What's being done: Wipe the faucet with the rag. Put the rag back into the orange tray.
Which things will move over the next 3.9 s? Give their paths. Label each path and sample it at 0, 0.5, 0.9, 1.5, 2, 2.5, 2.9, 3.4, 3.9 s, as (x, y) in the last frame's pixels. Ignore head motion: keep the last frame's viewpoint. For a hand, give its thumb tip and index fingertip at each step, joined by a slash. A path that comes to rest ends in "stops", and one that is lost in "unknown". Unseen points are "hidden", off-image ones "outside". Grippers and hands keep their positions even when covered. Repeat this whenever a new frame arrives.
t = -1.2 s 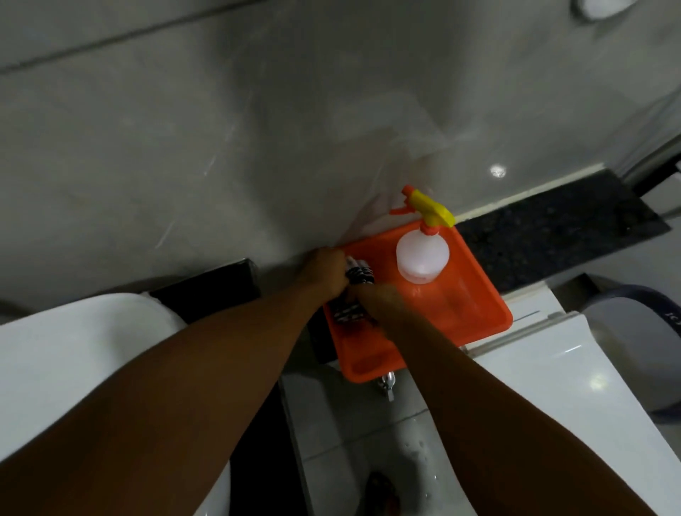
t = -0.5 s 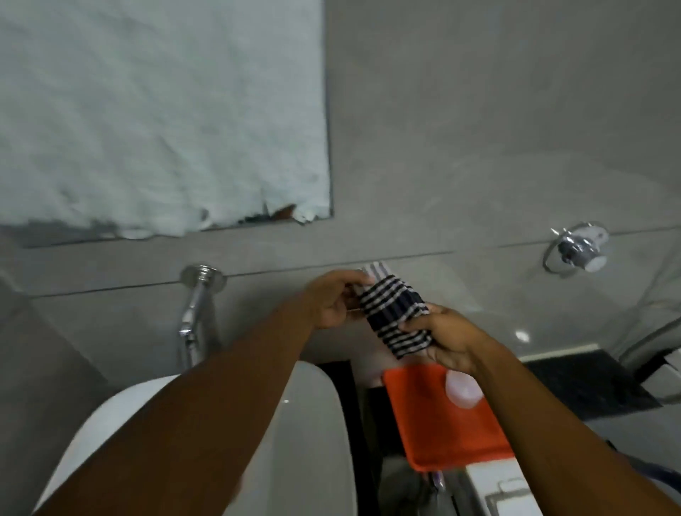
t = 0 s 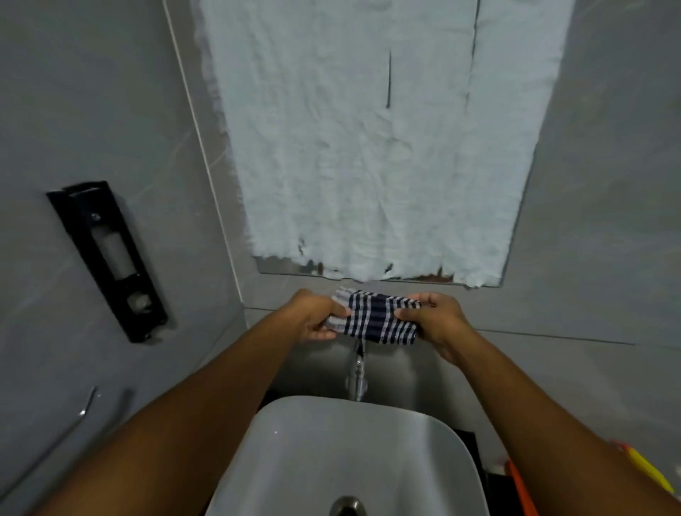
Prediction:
dark and white checkered rag: (375, 317) (371, 320) (373, 318) (361, 374) (373, 329) (360, 380) (362, 426) (429, 440) (560, 504)
left hand: (351, 315)/(341, 313) (381, 320)/(374, 327) (380, 344)/(366, 337) (371, 378)/(353, 357) (385, 319)/(381, 330) (375, 390)/(359, 371) (373, 428)/(372, 424) (416, 432)/(432, 432) (559, 473)/(551, 465)
right hand: (393, 316)/(404, 303) (416, 324)/(409, 307) (413, 337)/(417, 304) (412, 335)/(416, 302) (411, 334)/(417, 301) (411, 337)/(416, 303) (400, 346)/(410, 310) (434, 443)/(431, 430) outside

